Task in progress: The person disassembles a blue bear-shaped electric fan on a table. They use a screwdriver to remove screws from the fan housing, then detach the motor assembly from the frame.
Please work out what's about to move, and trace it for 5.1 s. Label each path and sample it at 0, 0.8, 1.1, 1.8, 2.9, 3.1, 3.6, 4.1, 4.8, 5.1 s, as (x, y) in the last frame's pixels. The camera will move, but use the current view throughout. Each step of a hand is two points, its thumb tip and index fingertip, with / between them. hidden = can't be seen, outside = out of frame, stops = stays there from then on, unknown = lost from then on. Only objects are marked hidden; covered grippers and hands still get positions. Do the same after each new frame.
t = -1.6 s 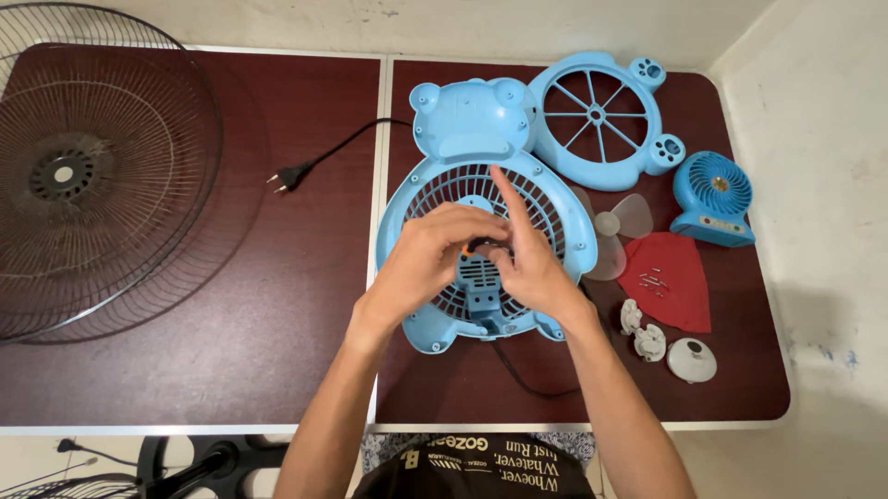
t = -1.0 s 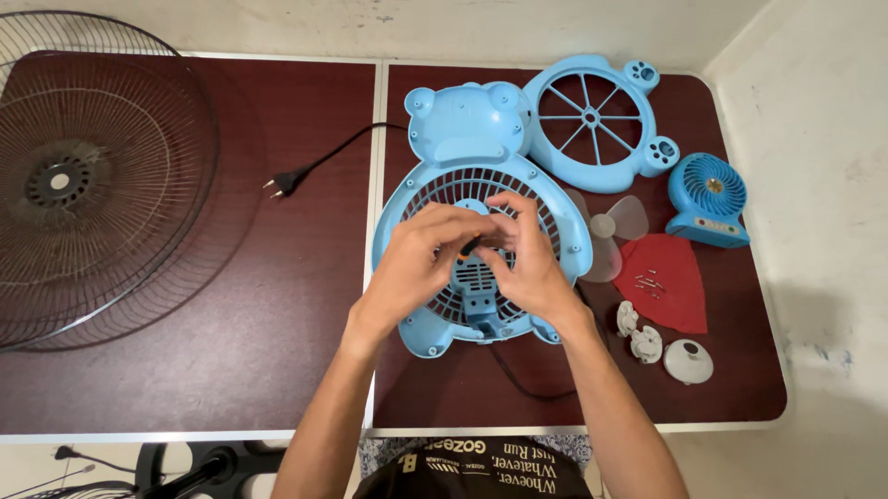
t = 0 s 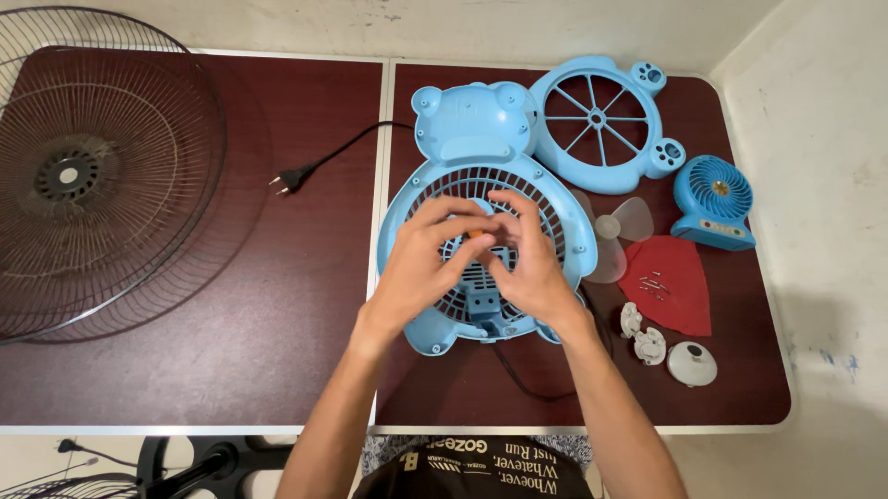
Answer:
left hand: (487, 242)/(491, 225) (478, 241)/(491, 225) (486, 240)/(485, 219) (477, 238)/(483, 221) (467, 256)/(468, 226) (470, 254)/(469, 226) (471, 256)/(472, 229) (470, 256)/(471, 230) (475, 258)/(474, 227) (468, 249)/(474, 222)
right hand: (476, 253)/(495, 194) (470, 264)/(487, 188) (476, 251)/(499, 192) (483, 252)/(501, 194) (477, 242)/(471, 225) (469, 249)/(470, 228) (474, 247)/(473, 230) (470, 247)/(474, 222) (473, 237)/(476, 221) (477, 244)/(466, 229)

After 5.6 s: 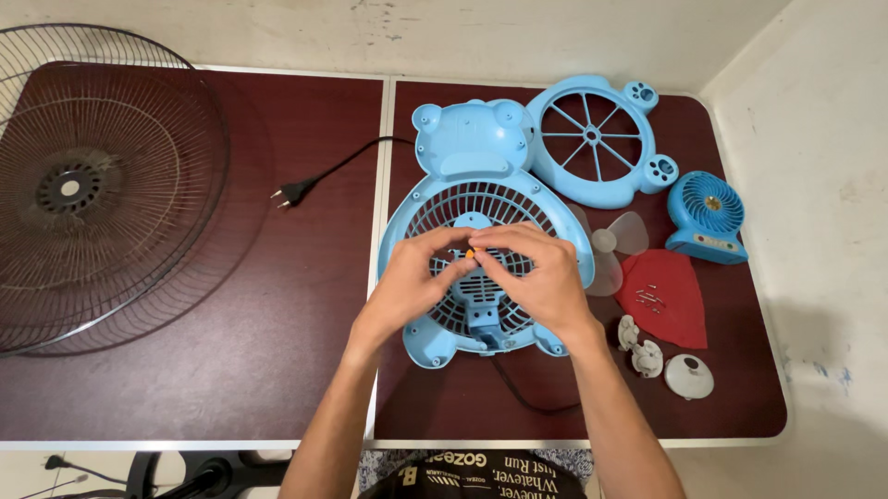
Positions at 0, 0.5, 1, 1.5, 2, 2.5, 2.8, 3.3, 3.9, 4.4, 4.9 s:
right hand: (480, 256)/(476, 239) (474, 256)/(479, 240) (477, 256)/(481, 237) (482, 255)/(477, 240) (480, 260)/(472, 241) (480, 253)/(477, 232) (499, 250)/(494, 224) (477, 262)/(501, 224) (472, 263)/(494, 216) (468, 267)/(492, 212) (470, 270)/(487, 212)

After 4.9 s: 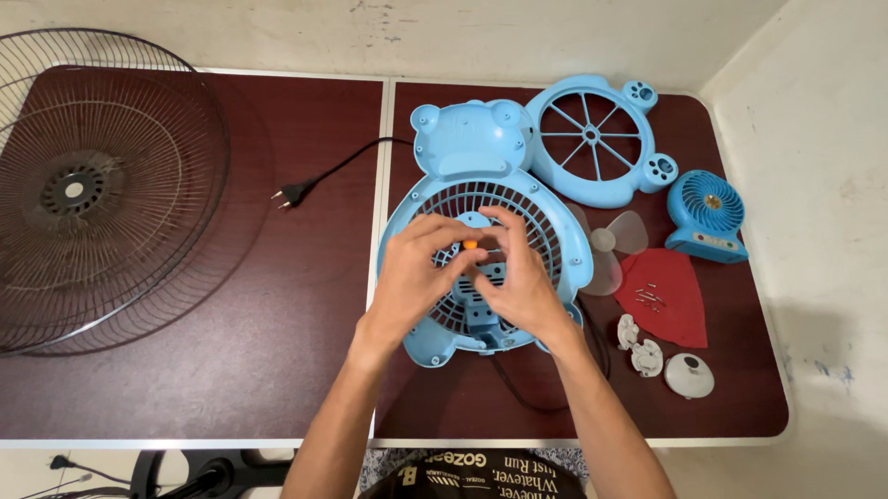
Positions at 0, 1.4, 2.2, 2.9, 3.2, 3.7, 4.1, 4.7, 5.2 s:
black and orange screwdriver: (470, 248) (469, 247) (472, 246) (474, 252) (476, 252) (475, 251) (479, 246) (492, 239) (552, 240)
left hand: (483, 256)/(478, 232) (485, 261)/(473, 235) (477, 253)/(478, 232) (489, 265)/(482, 239) (474, 256)/(486, 236) (475, 257)/(485, 235) (482, 257)/(480, 232) (484, 249)/(475, 227) (469, 299)/(465, 240)
right hand: (468, 269)/(485, 211) (475, 264)/(487, 214) (477, 271)/(490, 211) (470, 269)/(485, 211) (475, 271)/(482, 208) (474, 271)/(488, 211) (477, 268)/(488, 211) (477, 259)/(489, 223) (547, 235)/(547, 212)

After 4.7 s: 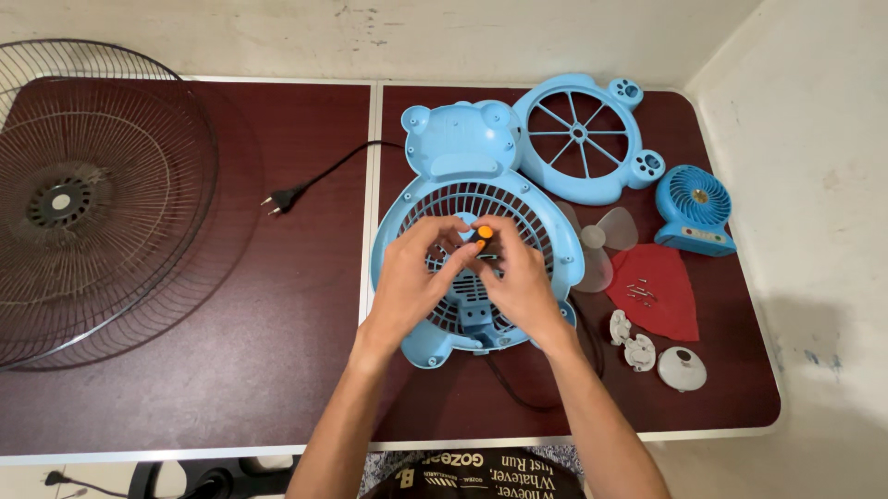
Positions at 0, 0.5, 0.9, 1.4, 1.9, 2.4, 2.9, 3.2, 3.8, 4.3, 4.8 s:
black and orange screwdriver: (483, 238) (542, 238) (523, 241) (495, 263) (496, 264) (505, 258) (514, 252) (529, 249) (551, 259) (578, 277) (638, 310)
blue slotted motor cover: (469, 281) (469, 281) (474, 269) (465, 256) (461, 249) (463, 246) (466, 245) (472, 241) (486, 254) (520, 276) (594, 296)
left hand: (474, 249)/(465, 226) (462, 299)/(456, 240) (438, 312)/(445, 239) (447, 311)/(449, 235) (449, 302)/(450, 236) (447, 299)/(454, 227) (445, 300)/(457, 216) (451, 294)/(457, 212) (465, 275)/(464, 218) (474, 278)/(473, 233) (517, 368)/(517, 334)
right hand: (469, 259)/(480, 222) (538, 233)/(537, 210) (506, 268)/(509, 246) (495, 305)/(477, 227) (492, 301)/(481, 231) (490, 295)/(480, 224) (493, 295)/(480, 220) (499, 293)/(490, 212) (511, 283)/(504, 221) (538, 287)/(536, 242) (596, 309)/(607, 262)

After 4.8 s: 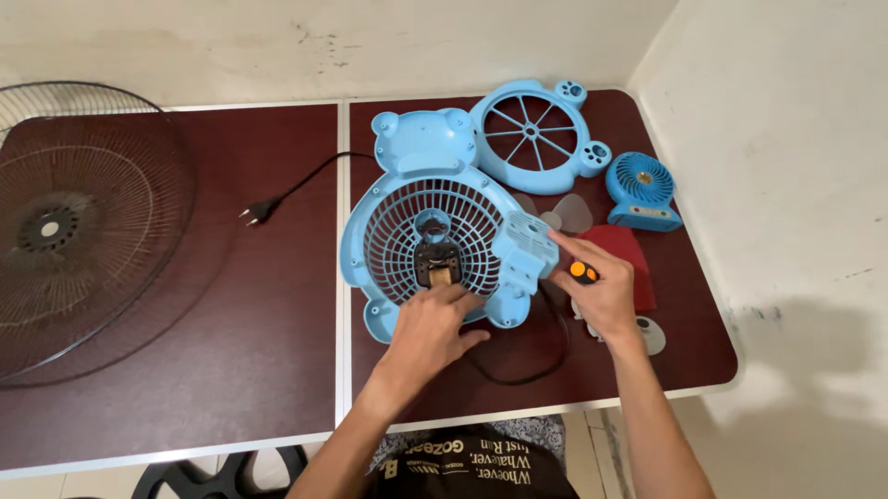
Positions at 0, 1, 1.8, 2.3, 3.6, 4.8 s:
black and orange screwdriver: (584, 273) (550, 286) (558, 289) (554, 279) (532, 274) (560, 274)
blue bear-shaped fan housing with motor: (434, 233) (333, 214) (335, 202) stops
blue slotted motor cover: (524, 249) (495, 265) (505, 276) (502, 268) (485, 287) (510, 270)
left hand: (482, 337)/(478, 305) (367, 302)/(371, 289) (477, 318)/(474, 258) (489, 285)/(483, 229) (473, 277)/(465, 258) (490, 279)/(490, 248)
right hand: (549, 277)/(552, 232) (521, 283)/(520, 246) (530, 291)/(527, 255) (524, 278)/(526, 264) (507, 273)/(520, 291) (527, 279)/(529, 278)

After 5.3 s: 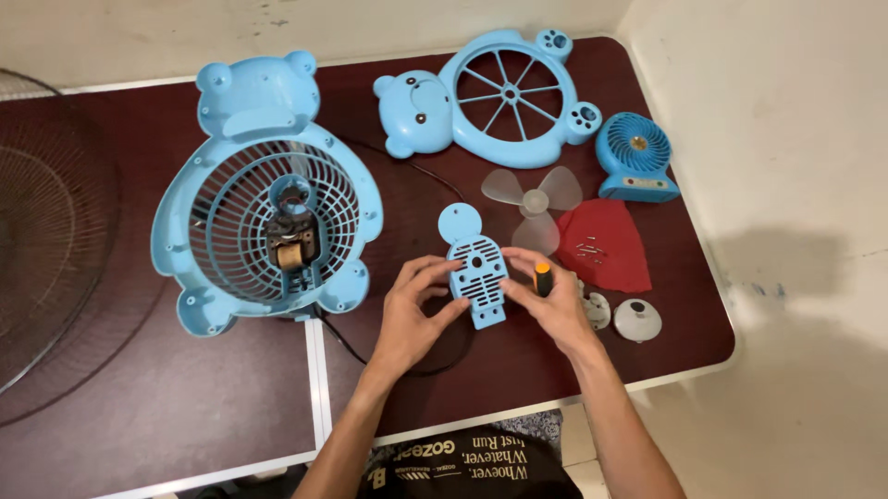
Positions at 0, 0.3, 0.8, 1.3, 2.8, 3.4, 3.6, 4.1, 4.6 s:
black and orange screwdriver: (544, 277) (540, 288) (550, 298) (553, 303) (531, 288) (660, 277) (668, 258) (655, 256) (660, 252)
blue slotted motor cover: (477, 270) (493, 272) (515, 291) (519, 300) (524, 309) stops
long silver screw: hidden (462, 243) (462, 243) (462, 243) (486, 279) (624, 261) (638, 245) (628, 245) (623, 240)
long silver screw: hidden hidden (417, 284) (417, 284) (455, 275) (601, 259) (626, 241) hidden hidden
left hand: (467, 304)/(460, 264) (483, 301)/(467, 254) (496, 322)/(488, 274) (494, 327)/(486, 281) (442, 281)/(439, 278) (588, 252)/(589, 248) (614, 230)/(618, 230) (608, 226)/(613, 229) (598, 231)/(606, 230)
right hand: (503, 284)/(504, 252) (499, 309)/(518, 248) (514, 334)/(536, 256) (515, 337)/(546, 260) (497, 286)/(502, 272) (633, 267)/(639, 262) (644, 254)/(650, 252) (634, 251)/(646, 255) (638, 243)/(634, 240)

